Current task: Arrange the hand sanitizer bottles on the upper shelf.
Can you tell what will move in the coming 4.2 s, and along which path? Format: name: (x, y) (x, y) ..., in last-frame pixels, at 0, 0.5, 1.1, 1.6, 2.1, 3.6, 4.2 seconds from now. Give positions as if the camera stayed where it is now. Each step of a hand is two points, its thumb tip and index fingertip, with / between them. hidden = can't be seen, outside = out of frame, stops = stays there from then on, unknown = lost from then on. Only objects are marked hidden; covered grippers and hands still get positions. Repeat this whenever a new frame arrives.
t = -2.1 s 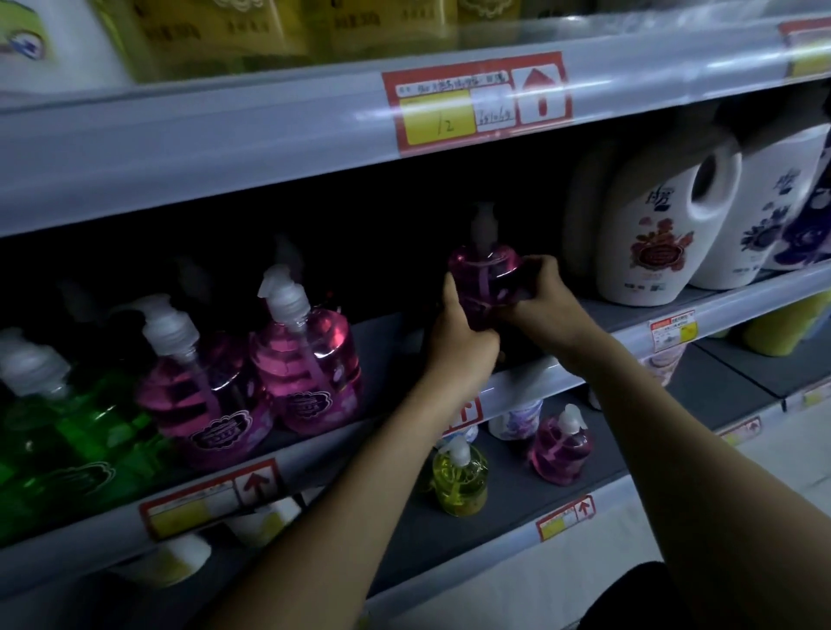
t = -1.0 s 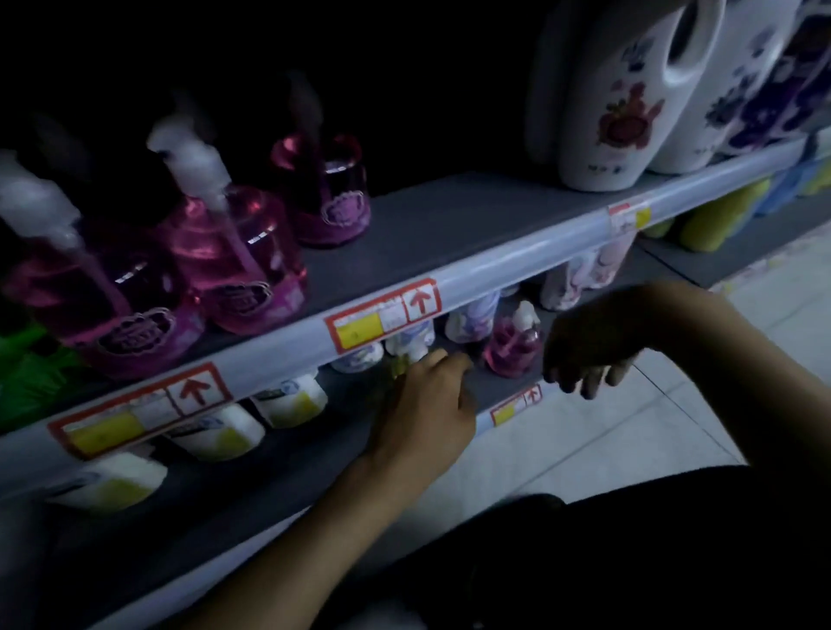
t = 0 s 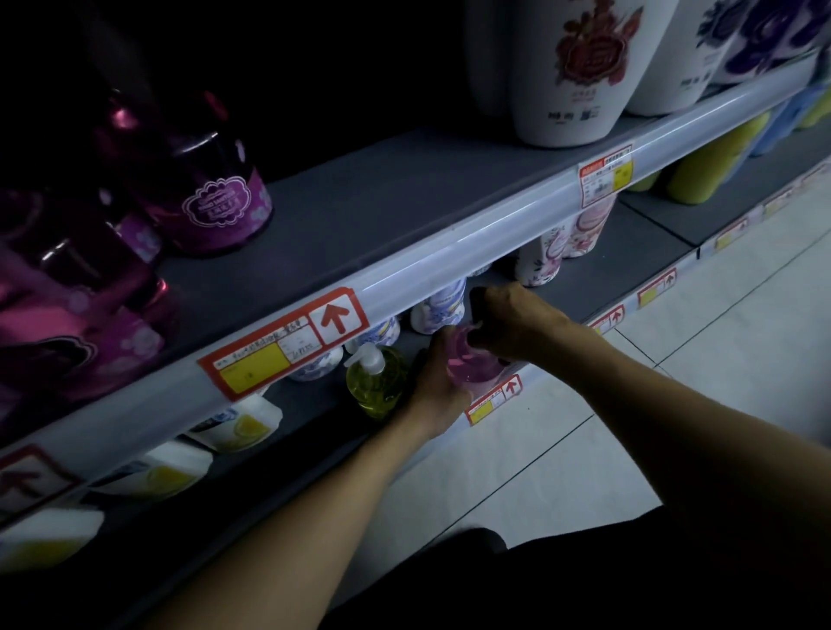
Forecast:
pink pump bottle: (475, 357) (443, 447) (229, 367) (97, 282) (290, 261) (213, 239) (203, 230)
left hand: (486, 381)/(477, 328) (468, 527)/(458, 423) (154, 623)/(225, 287) outside/(111, 336) (262, 406)/(152, 241) (66, 339)/outside (337, 443)/(333, 399)
right hand: (473, 335)/(480, 322) (368, 306)/(400, 331) (191, 252)/(231, 242) (104, 307)/(140, 158) (205, 283)/(190, 185) (159, 300)/(168, 120) (434, 417)/(427, 362)

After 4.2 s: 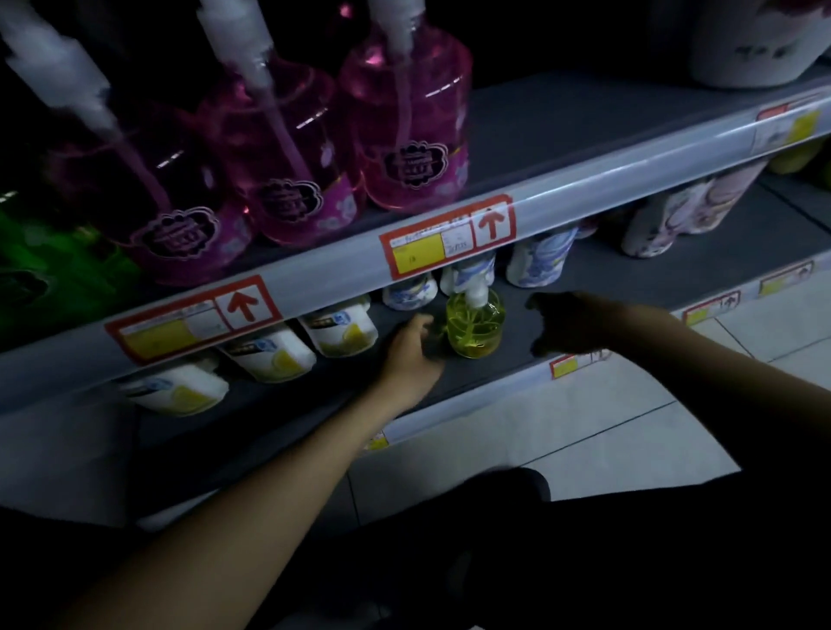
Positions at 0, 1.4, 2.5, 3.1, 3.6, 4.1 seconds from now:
yellow pump bottle: (474, 322) (453, 401) hidden hidden hidden hidden
left hand: (438, 359)/(437, 321) (435, 456)/(454, 391) unknown
right hand: (535, 352)/(531, 303) (471, 354)/(461, 348) unknown

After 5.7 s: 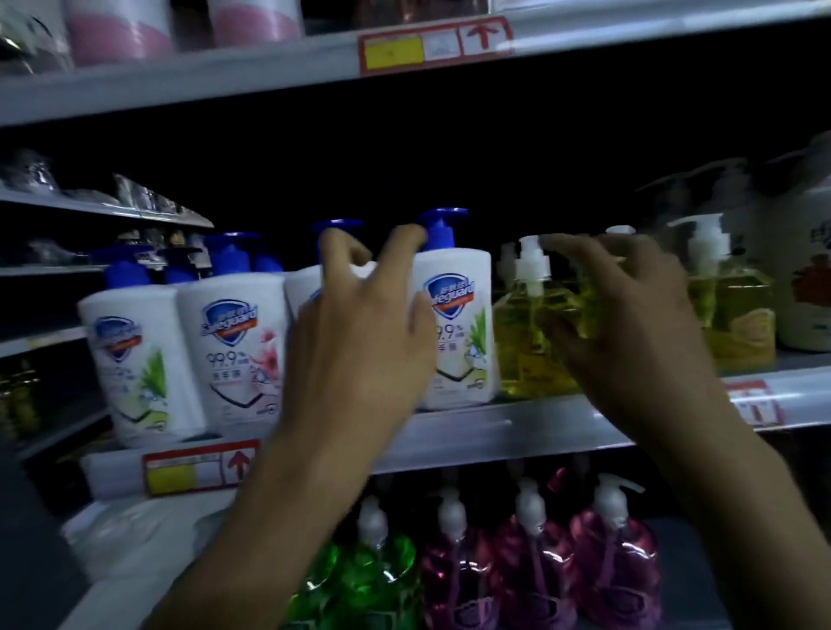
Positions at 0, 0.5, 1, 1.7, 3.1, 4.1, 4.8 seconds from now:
left hand: (424, 286)/(417, 221) (367, 309)/(364, 248) (280, 299)/(267, 211) (255, 316)/(270, 258) (242, 600)/(215, 541) (324, 600)/(323, 534) (442, 601)/(445, 542)
right hand: (541, 312)/(549, 236) (406, 332)/(407, 241) (377, 290)/(378, 209) (318, 340)/(307, 259) outside/(267, 550) outside/(348, 536) (524, 611)/(510, 524)

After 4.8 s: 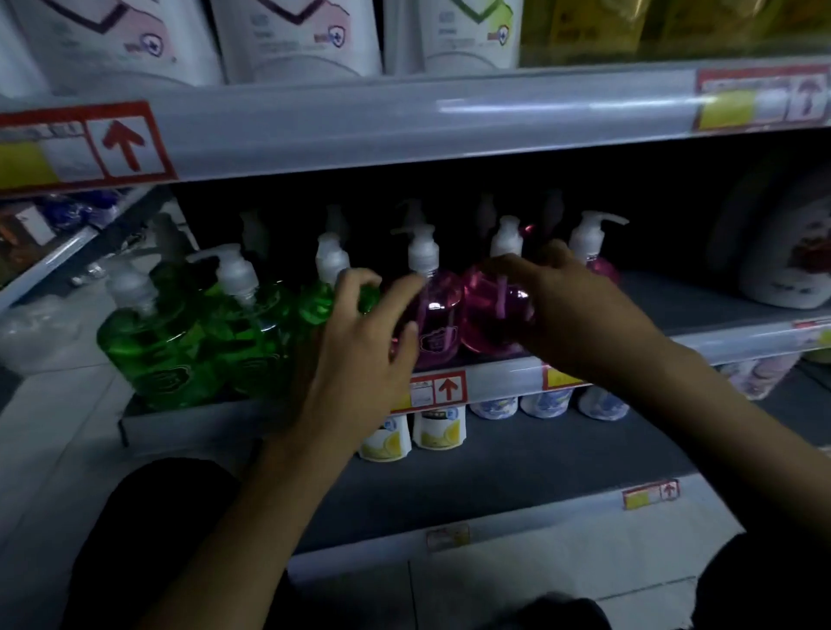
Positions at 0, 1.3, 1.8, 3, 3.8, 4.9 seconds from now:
pink pump bottle: (595, 277) (571, 295) (579, 288) stops
left hand: (413, 323)/(417, 270) (525, 309)/(527, 254) (516, 328)/(530, 258) (424, 336)/(429, 268) (275, 348)/(269, 286) outside
right hand: (492, 329)/(484, 258) (573, 320)/(582, 249) (587, 226)/(578, 231) (498, 319)/(486, 262) (371, 368)/(344, 287) outside

